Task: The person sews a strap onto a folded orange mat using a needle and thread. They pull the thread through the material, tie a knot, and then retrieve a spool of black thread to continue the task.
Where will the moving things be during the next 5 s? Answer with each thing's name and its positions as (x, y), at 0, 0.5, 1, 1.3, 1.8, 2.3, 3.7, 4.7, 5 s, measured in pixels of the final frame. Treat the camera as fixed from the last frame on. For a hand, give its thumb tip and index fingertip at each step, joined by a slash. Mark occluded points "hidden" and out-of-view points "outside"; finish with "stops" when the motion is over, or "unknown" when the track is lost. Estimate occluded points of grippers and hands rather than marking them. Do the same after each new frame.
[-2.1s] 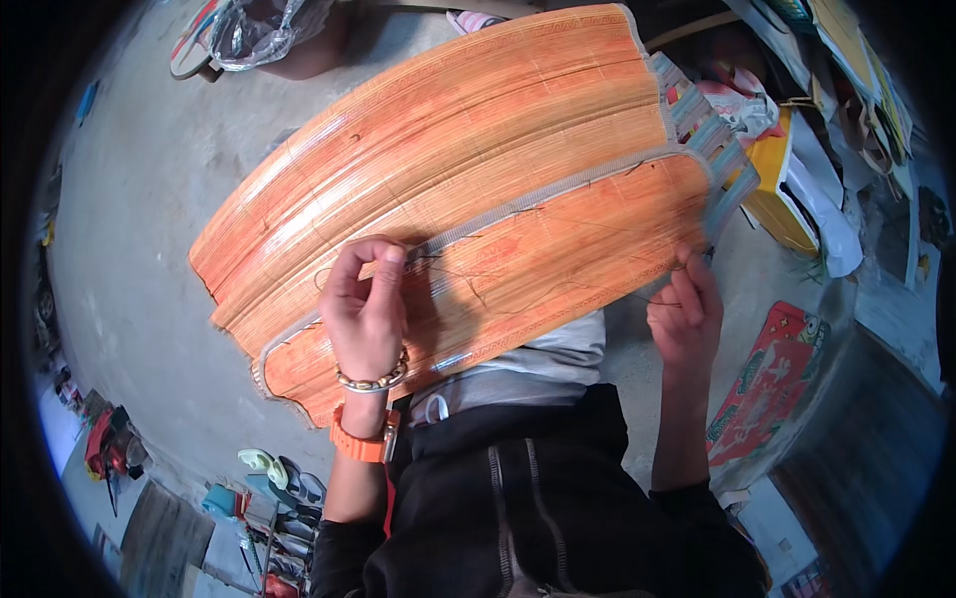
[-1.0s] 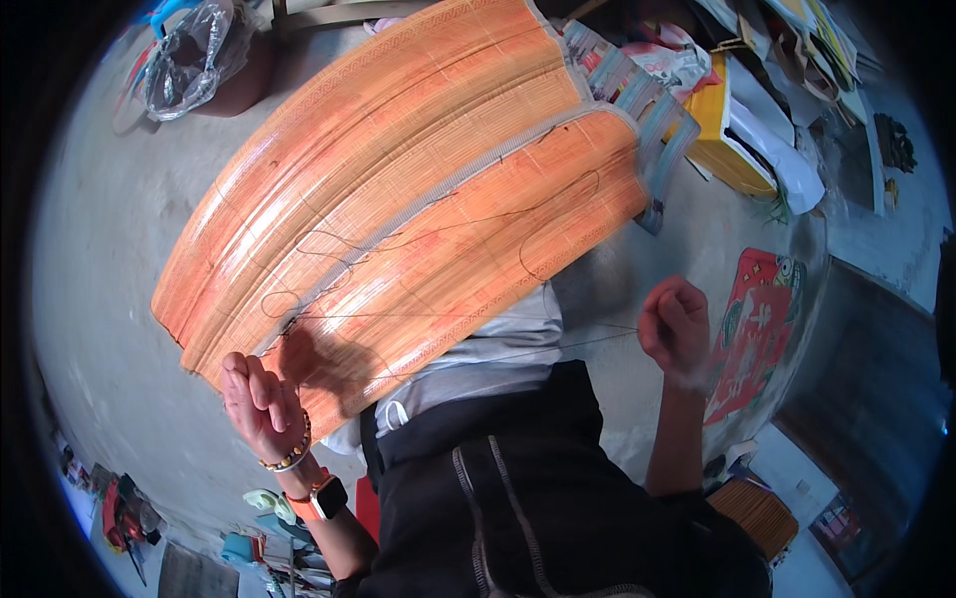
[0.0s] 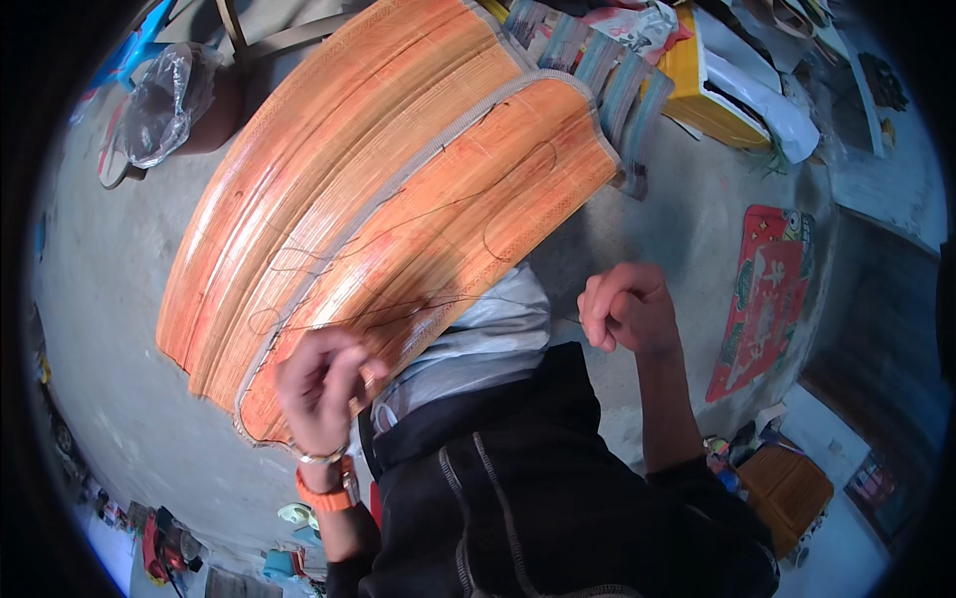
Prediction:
black thread with needle: (433, 299) (483, 296) (389, 282) (384, 283) (367, 259) (373, 255) (356, 282) (347, 268) (345, 265)
left hand: (347, 342)/(356, 344) (465, 275)/(471, 279) (317, 254)/(327, 258) (307, 282)/(313, 283) (338, 261)/(343, 263) (348, 248)/(356, 250) (337, 283)/(333, 258) (337, 276)/(336, 273) (345, 277)/(339, 271)
right hand: (616, 302)/(602, 318) (593, 320)/(585, 332) (578, 295)/(574, 309) (478, 277)/(473, 263) (394, 253)/(388, 245) (393, 256)/(392, 244) (377, 286)/(354, 264) (359, 259)/(359, 250) (347, 263)/(346, 261)

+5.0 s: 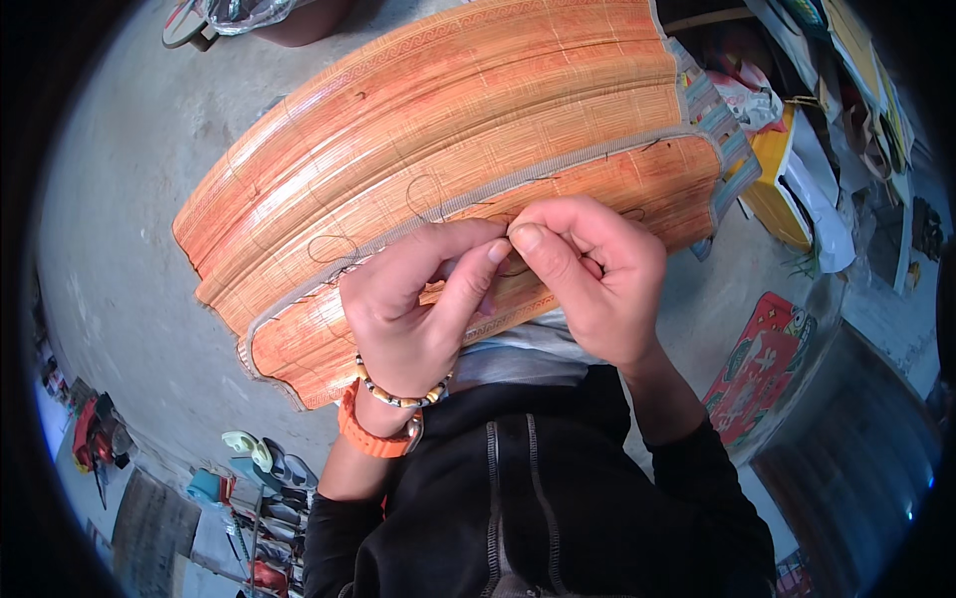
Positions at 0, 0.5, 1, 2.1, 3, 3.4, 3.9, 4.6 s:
left hand: (493, 247)/(488, 238) (472, 234)/(480, 230) (482, 240)/(487, 236) (483, 240)/(479, 235) (479, 242)/(481, 238) (476, 233)/(479, 228) (461, 237)/(463, 233) (482, 241)/(473, 227)
right hand: (523, 238)/(515, 234) (527, 253)/(525, 223) (512, 240)/(504, 214) (510, 243)/(517, 229) (521, 246)/(527, 235) (519, 243)/(523, 229) (538, 225)/(540, 211) (514, 229)/(509, 224)

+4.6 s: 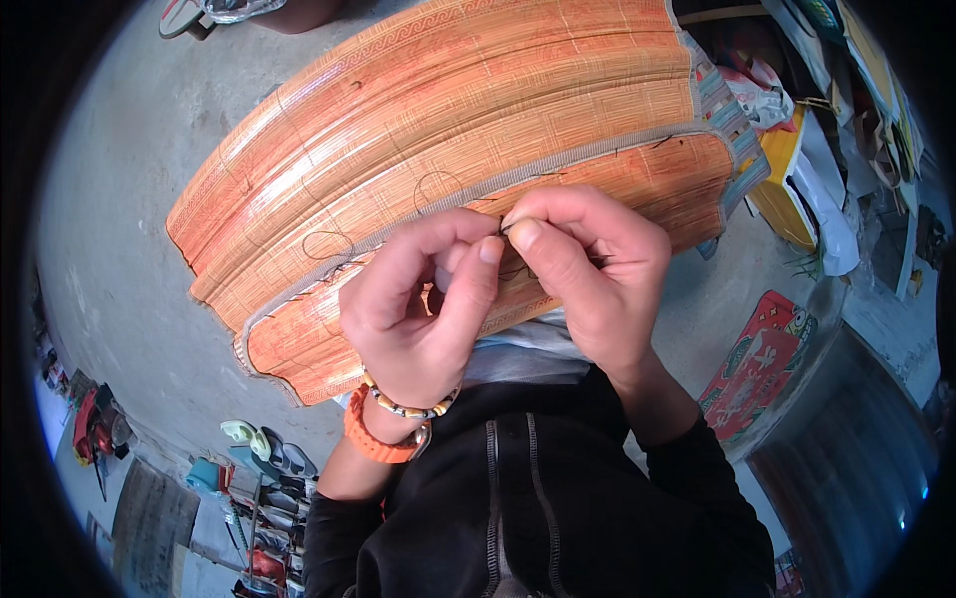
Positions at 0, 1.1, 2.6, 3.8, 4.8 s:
black thread with needle: (503, 230) (498, 231) (507, 237) (402, 199) (358, 175)
left hand: (484, 243)/(475, 228) (485, 239)/(478, 228) (491, 244)/(489, 231) (128, 285)/(135, 266) (84, 300)/(86, 304)
right hand: (519, 233)/(514, 227) (509, 231)/(506, 209) (519, 237)/(521, 234) (862, 208)/(849, 180) (898, 249)/(896, 232)

